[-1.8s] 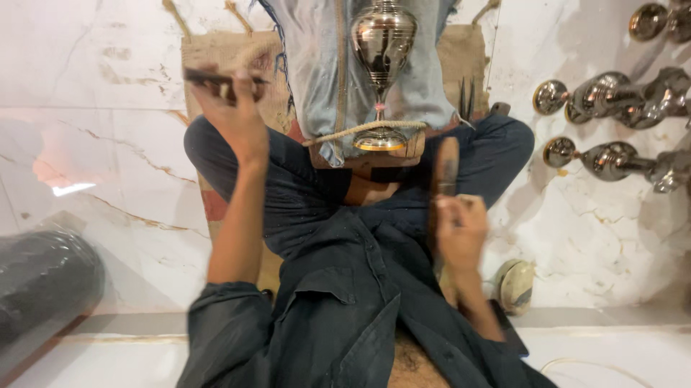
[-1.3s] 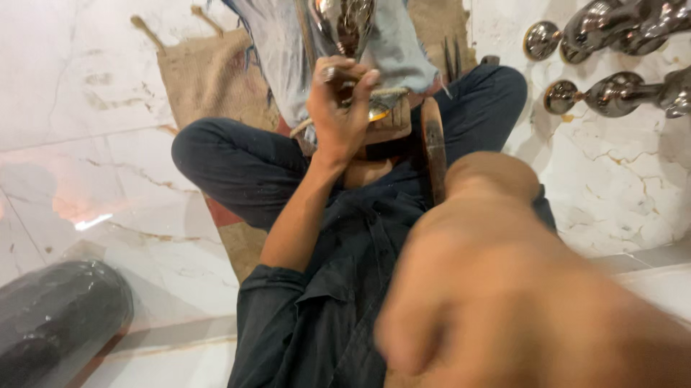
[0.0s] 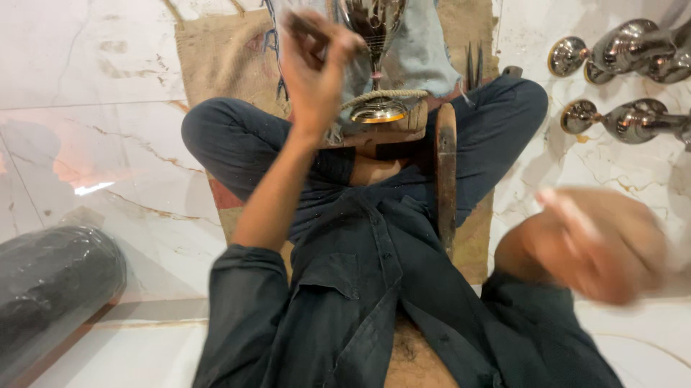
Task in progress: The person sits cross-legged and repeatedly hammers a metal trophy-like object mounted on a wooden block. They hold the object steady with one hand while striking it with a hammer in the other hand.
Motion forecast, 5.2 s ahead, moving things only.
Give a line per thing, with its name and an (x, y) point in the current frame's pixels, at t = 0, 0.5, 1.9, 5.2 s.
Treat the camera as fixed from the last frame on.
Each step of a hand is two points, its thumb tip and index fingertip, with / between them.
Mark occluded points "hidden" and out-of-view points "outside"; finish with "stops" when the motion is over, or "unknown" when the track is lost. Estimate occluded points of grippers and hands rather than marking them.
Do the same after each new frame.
wooden mallet stick: (446, 175) (445, 173) (490, 66) (616, 51)
dark metal chisel: (318, 32) hidden (342, 23) (352, 17)
left hand: (349, 37)/(332, 23) (394, 21)/(395, 12) (369, 12)/(356, 3) (394, 6)/outside
right hand: (578, 240)/(572, 216) (431, 202)/(457, 175) (502, 97)/(521, 29) (557, 80)/(609, 3)

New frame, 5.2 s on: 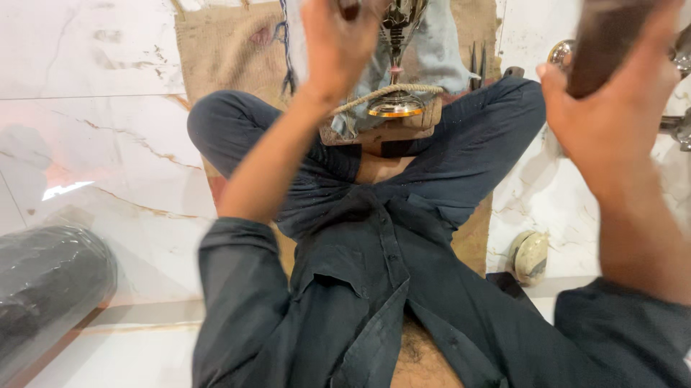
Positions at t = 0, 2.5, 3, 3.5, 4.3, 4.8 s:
wooden mallet stick: (607, 48) (583, 76) (487, 35) (405, 15) (510, 92) (417, 109)
dark metal chisel: (350, 11) hidden hidden hidden (407, 39) (311, 68)
right hand: (549, 78)/(601, 2) (523, 100)/(602, 46) (540, 61)/(539, 47) (521, 43)/(467, 7) (455, 118)/(518, 88) (371, 152)/(410, 111)

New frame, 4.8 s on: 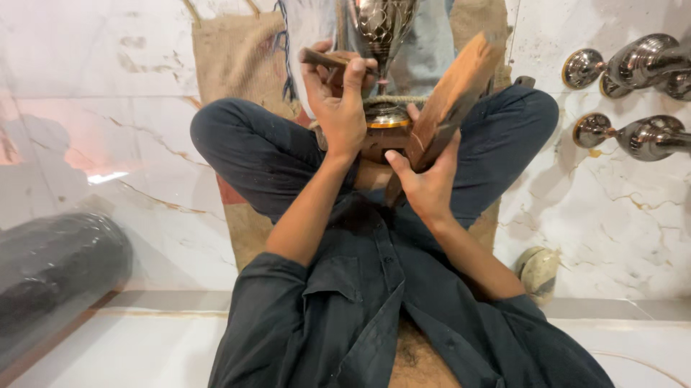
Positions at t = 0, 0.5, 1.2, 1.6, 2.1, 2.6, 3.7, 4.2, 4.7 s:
wooden mallet stick: (445, 110) (490, 58) (555, 47) (524, 19) outside (465, 15) (486, 73) (560, 51) hidden
dark metal chisel: (335, 63) (366, 42) (417, 9) (364, 20) (345, 27) hidden hidden hidden hidden
left hand: (356, 64)/(330, 44) (431, 16)/(429, 9) (411, 25)/(422, 9) (381, 12)/(370, 4) (370, 29)/(345, 16) (384, 25)/(375, 16) unknown
right hand: (393, 153)/(437, 111) (478, 106)/(519, 40) (548, 90)/(609, 32) (572, 69)/(580, 23) (566, 56)/(538, 4) (554, 40)/outside (475, 109)/(515, 55) (543, 92)/(583, 47) (562, 71)/(587, 39)

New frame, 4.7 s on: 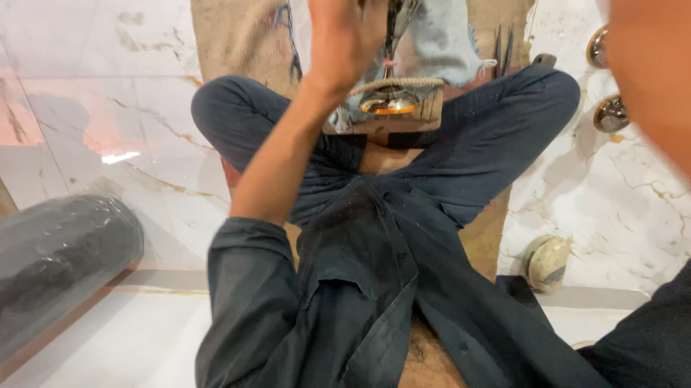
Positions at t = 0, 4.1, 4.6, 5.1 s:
wooden mallet stick: hidden outside (518, 80) hidden
dark metal chisel: hidden hidden outside (219, 24)
shiny engraved metal vase: (397, 17) (397, 17) (397, 17) outside
right hand: (596, 47)/(630, 8) (655, 29)/outside (493, 124)/(546, 55) (406, 107)/(390, 92)

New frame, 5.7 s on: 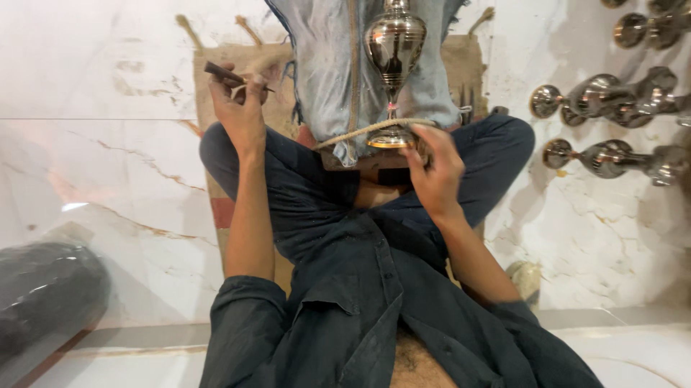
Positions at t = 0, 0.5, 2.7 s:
dark metal chisel: (235, 78) (395, 4) hidden
left hand: (255, 78)/(232, 65) (404, 15)/outside (397, 21)/(385, 16)
right hand: (416, 149)/(424, 132) (485, 182)/(510, 156) (571, 55)/outside

